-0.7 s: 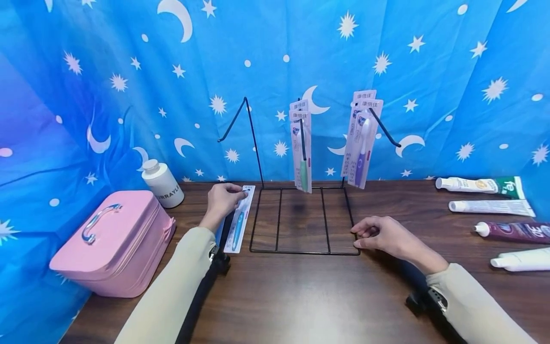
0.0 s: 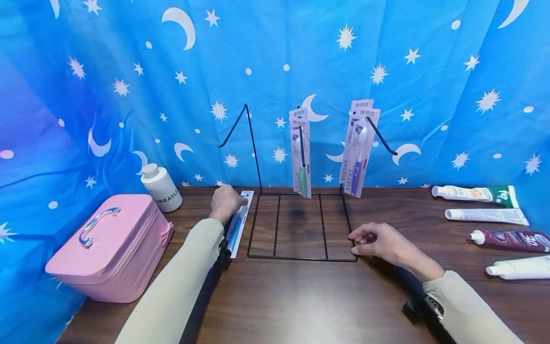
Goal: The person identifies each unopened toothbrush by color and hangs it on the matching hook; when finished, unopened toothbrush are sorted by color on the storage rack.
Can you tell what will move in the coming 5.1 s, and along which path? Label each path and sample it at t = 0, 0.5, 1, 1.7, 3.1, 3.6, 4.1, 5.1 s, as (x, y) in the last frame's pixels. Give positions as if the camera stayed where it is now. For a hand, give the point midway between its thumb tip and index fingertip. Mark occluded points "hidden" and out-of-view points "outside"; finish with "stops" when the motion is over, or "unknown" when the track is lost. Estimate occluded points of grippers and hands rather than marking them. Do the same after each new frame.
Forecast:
packaged blue toothbrush: (238, 224) (237, 216) (233, 214) (218, 195) (242, 162) (245, 150) stops
left hand: (247, 204) (245, 193) (236, 188) (215, 173) (239, 143) (236, 156) (223, 197) (222, 200)

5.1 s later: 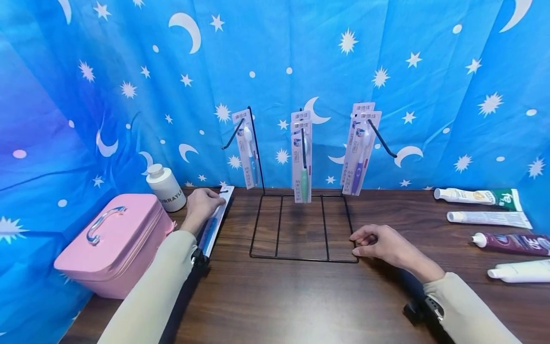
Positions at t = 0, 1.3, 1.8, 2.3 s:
packaged blue toothbrush: (216, 221) (221, 197) (229, 195) (240, 185)
left hand: (225, 200) (216, 170) (226, 167) (234, 160)

